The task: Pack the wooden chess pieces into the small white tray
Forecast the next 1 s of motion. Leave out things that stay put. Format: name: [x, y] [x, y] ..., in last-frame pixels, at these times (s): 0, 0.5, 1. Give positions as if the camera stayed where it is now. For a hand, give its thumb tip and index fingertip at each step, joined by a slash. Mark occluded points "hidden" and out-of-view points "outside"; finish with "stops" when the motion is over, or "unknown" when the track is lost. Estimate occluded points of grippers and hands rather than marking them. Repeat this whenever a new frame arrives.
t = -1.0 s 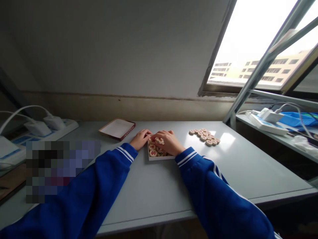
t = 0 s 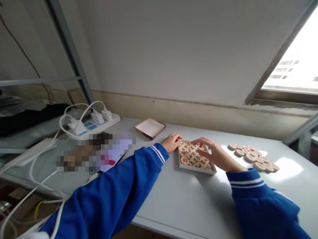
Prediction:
right hand: [198, 149]/[192, 144] [193, 151]/[188, 147] [224, 154]/[225, 153]

